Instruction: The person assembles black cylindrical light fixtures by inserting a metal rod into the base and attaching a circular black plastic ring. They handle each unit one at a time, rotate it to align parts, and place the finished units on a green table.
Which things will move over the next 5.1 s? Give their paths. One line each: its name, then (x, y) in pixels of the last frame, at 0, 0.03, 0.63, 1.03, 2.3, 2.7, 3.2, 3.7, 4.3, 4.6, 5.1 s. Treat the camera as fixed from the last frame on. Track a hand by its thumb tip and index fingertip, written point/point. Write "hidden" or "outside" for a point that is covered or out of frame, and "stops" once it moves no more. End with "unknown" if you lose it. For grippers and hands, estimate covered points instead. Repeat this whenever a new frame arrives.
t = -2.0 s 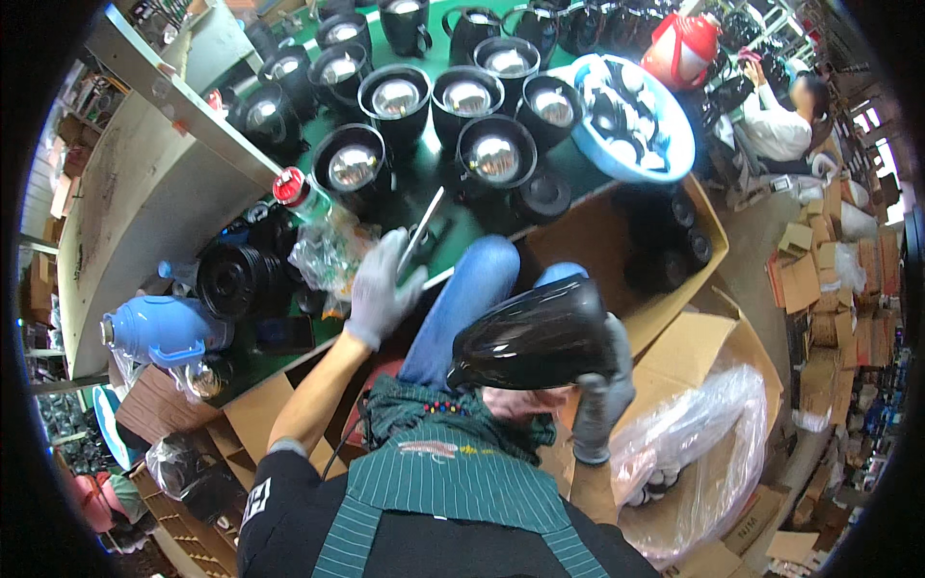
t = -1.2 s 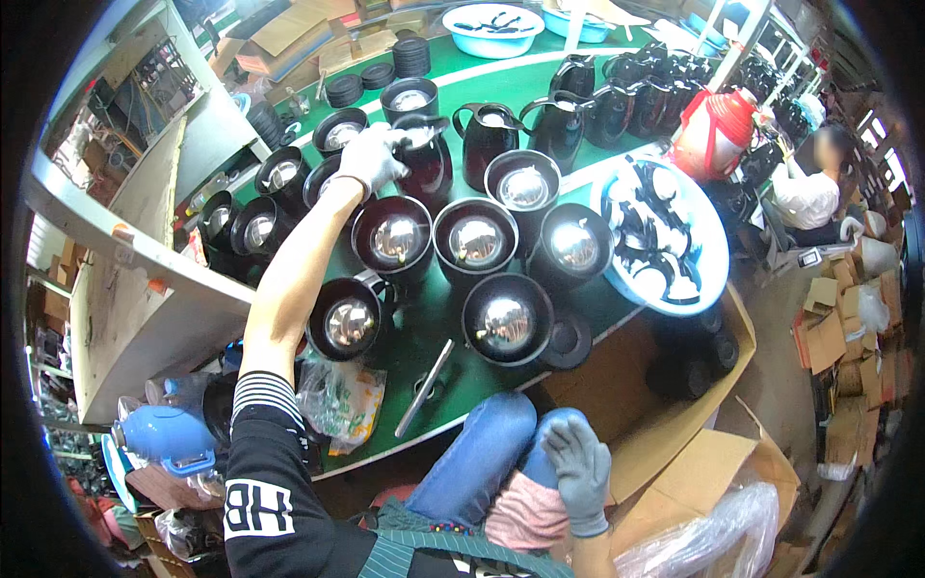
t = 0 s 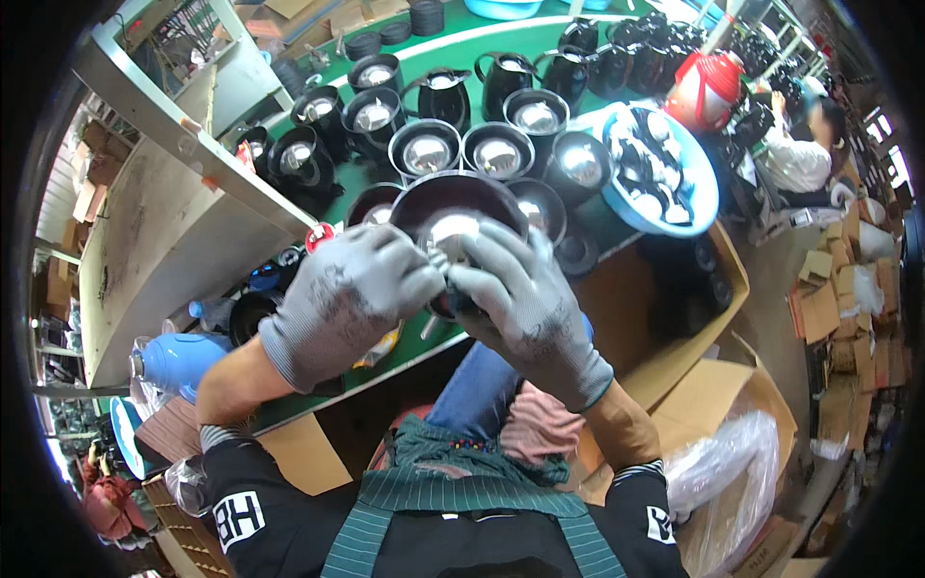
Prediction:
black thermos jug: (457, 231) (460, 249) (441, 352) (434, 352) (488, 383) (480, 395) (492, 396) (494, 391) (535, 396) (507, 419) (500, 439)
metal T-handle wrench: (431, 324) (431, 324) (431, 324) (431, 324) (431, 324) (431, 324) (431, 324) (431, 324) (431, 324) (448, 278) (533, 384)
round black plastic base cap: (577, 253) (577, 253) (577, 253) (571, 252) (580, 408) (563, 421) (576, 414) (588, 405) (614, 388) (529, 402) (518, 422)
left hand: (414, 293)/(429, 275) (419, 310)/(438, 292) (427, 379)/(437, 354) (441, 378)/(451, 353) (415, 350)/(446, 335) (419, 352)/(444, 345) (454, 394)/(465, 361) (455, 384)/(456, 346) (494, 413)/(501, 377) (455, 322)/(451, 290) (517, 396)/(545, 372)
right hand: (463, 315)/(458, 273) (470, 331)/(468, 294) (502, 415)/(502, 387) (554, 275)/(580, 232) (568, 452)/(592, 361) (565, 434)/(589, 374) (579, 400)/(556, 380) (592, 410)/(577, 366) (619, 377)/(595, 354) (519, 427)/(531, 374) (638, 371)/(606, 346)

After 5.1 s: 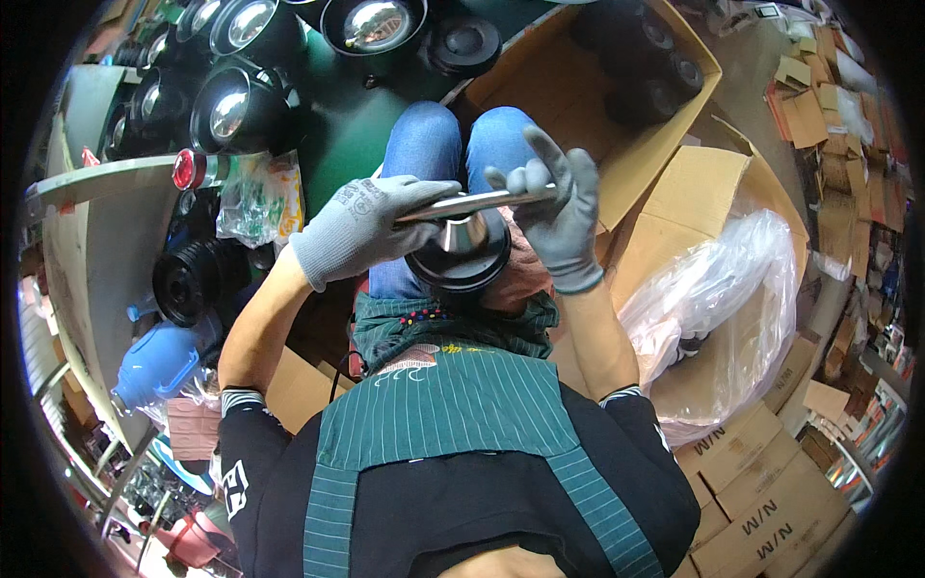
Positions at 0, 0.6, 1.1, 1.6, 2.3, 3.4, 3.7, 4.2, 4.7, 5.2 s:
black thermos jug: (458, 277) (458, 277) (458, 277) (458, 277) (458, 277) (458, 277) (458, 277) (470, 282) (350, 117) outside
metal T-handle wrench: (470, 207) (477, 237) (450, 238) (459, 228) hidden (451, 261) (460, 224) (323, 142) stops
round black plastic base cap: (458, 253) (458, 253) (458, 253) (458, 253) (458, 253) (458, 253) (458, 253) (460, 276) (457, 18) hidden
left hand: (430, 229)/(454, 186) (452, 262)/(453, 209) (496, 168)/(494, 183) (591, 171)/(596, 180) (480, 244)/(438, 254) (434, 213)/(415, 210) (418, 194)/(395, 199) (334, 162)/(327, 177) (283, 199)/(235, 159) outside
right hand: (588, 153)/(528, 128) (465, 172)/(481, 176) (479, 368)/(518, 355) (399, 375)/(402, 351) (507, 107)/(424, 98) (519, 296)/(530, 314) (534, 265)/(527, 189) (464, 348)/(476, 260) (471, 76)/(422, 55) (543, 164)/(488, 151)

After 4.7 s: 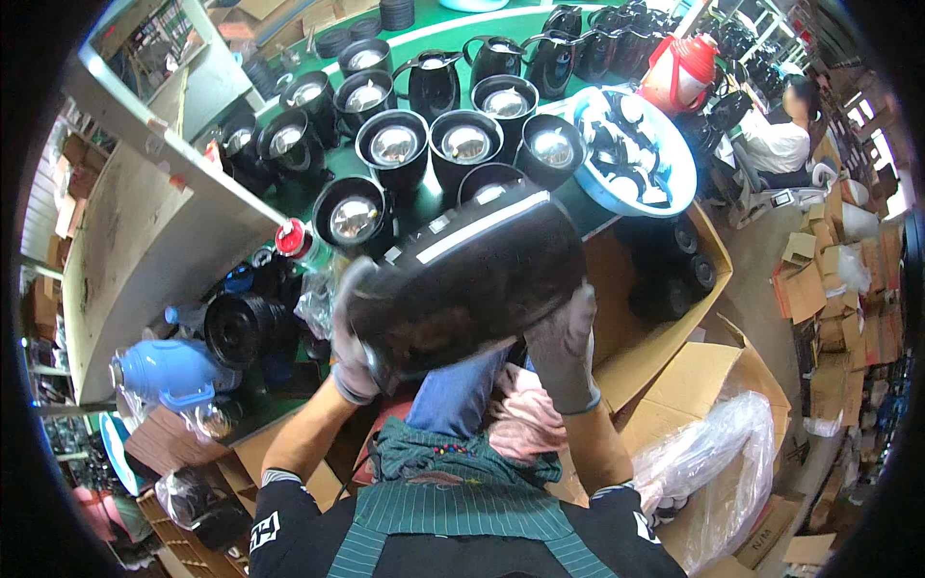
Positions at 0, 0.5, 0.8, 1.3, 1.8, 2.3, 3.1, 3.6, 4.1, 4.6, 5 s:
black thermos jug: (465, 282) (432, 22) (443, 43) (439, 40) (439, 40) (439, 40) hidden hidden hidden hidden hidden
black thermos jug: (366, 104) (366, 104) (366, 104) (373, 102) (391, 180) (534, 364) (431, 345) (458, 369) (474, 377) (480, 395) (482, 406)
round black plastic base cap: (548, 242) (548, 242) (548, 242) (548, 242) (548, 242) (548, 242) (542, 243) (533, 371) (563, 393) (569, 417) (568, 425)
left hand: (399, 324)/(369, 271) (424, 36)/(426, 10) (425, 46)/(428, 37) (354, 124)/(367, 107) (332, 205)/(346, 187) (432, 390)/(460, 357) (416, 366)/(427, 335) (438, 385)/(455, 360) (414, 374)/(431, 349) (406, 357)/(420, 344) (427, 373)/(436, 347)
right hand: (574, 297)/(535, 259) (582, 354)/(543, 335) (583, 353)/(538, 339) (575, 336)/(535, 324) (449, 282)/(448, 204) (574, 391)/(585, 369) (526, 264)/(551, 218) (505, 438)/(522, 346) (528, 446)/(556, 354) (559, 450)/(579, 353) (558, 438)/(571, 365)

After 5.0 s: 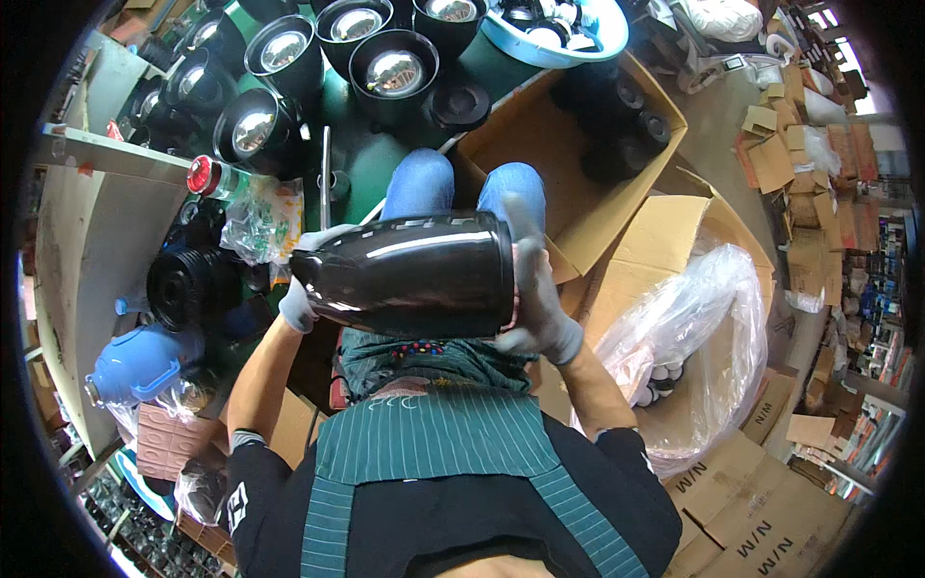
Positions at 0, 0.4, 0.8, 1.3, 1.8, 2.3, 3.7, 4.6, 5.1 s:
black thermos jug: (408, 275) (404, 270) (443, 252) (445, 307) (455, 301) hidden (434, 311) (226, 43) (269, 12)
metal T-handle wrench: (328, 181) (328, 181) (328, 181) (326, 174) (461, 233) (449, 218) (373, 196) (330, 179) (330, 179)
round black plastic base cap: (506, 272) (498, 258) (522, 205) (442, 273) (456, 274) hidden (450, 285) hidden hidden
left hand: (355, 262)/(360, 232) (357, 262)/(365, 233) (394, 266)/(385, 228) (333, 195)/(312, 174) (426, 253)/(444, 220) (507, 301)/(500, 227) (335, 200)/(350, 210) (261, 131)/(206, 113) (258, 46)/(263, 23)
right hand: (502, 294)/(500, 206) (505, 300)/(515, 208) (539, 226)/(520, 199) (454, 312)/(461, 237) (530, 224)/(522, 194) (430, 175)/(401, 176) (465, 333)/(495, 252) (475, 137)/(403, 129) (489, 218)/(451, 221)

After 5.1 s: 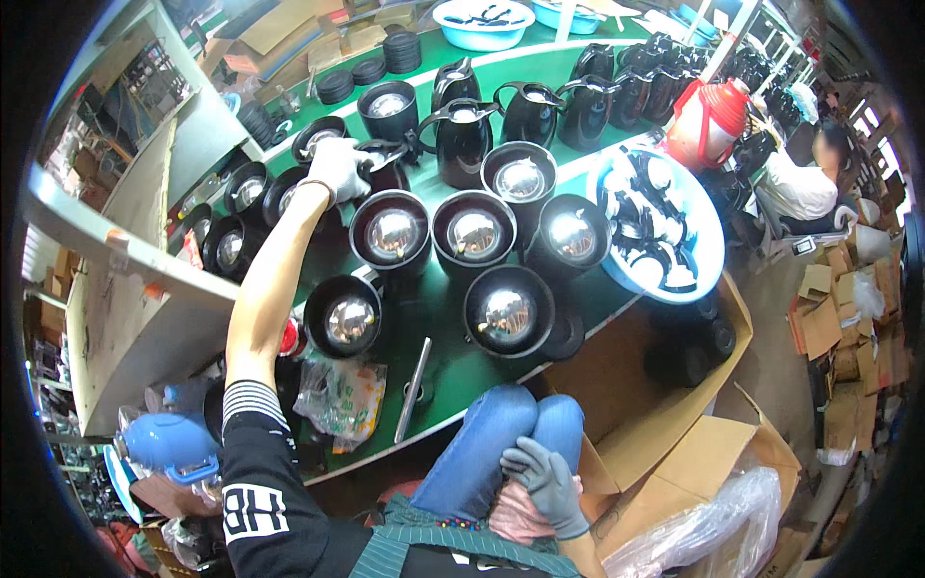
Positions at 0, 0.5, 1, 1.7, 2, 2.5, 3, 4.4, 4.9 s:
black thermos jug: (390, 117) (396, 120) (374, 203) (491, 509) (431, 496) (444, 498) (458, 500) (480, 525) (468, 532)
round black plastic base cap: (562, 334) (562, 334) (562, 334) (562, 334) (562, 334) (552, 338) (522, 516) (557, 575) (535, 576)
left hand: (361, 190)/(370, 163) (374, 122)/(375, 115) (332, 245)/(335, 223) (392, 478)/(386, 446) (399, 465)/(413, 441) unknown
right hand: (555, 454)/(519, 442) (558, 456)/(512, 449) (480, 422)/(502, 362) (504, 542)/(536, 539) (484, 562)/(490, 552) (536, 351)/(559, 306) (491, 562)/(511, 500) outside/(532, 547) outside/(524, 568)

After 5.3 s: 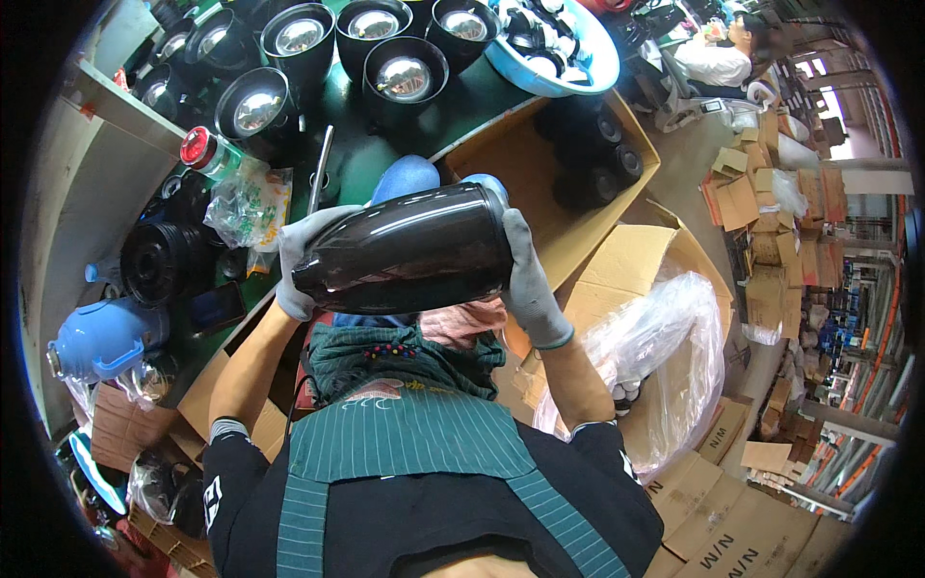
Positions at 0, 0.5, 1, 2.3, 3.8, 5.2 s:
black thermos jug: (408, 253) (407, 272) (396, 287) (405, 284) (387, 282) (389, 275)
round black plastic base cap: (503, 236) (496, 263) (488, 280) (516, 284) (507, 275) (487, 265)
left hand: (352, 238)/(357, 211) (353, 256)/(369, 223) (339, 267)/(353, 231) (352, 257)/(356, 224) (326, 261)/(343, 242) (341, 258)/(349, 223)
right hand: (513, 218)/(482, 200) (492, 222)/(453, 232) (481, 236)/(461, 231) (524, 296)/(496, 225) (474, 356)/(478, 226) (490, 291)/(490, 233)

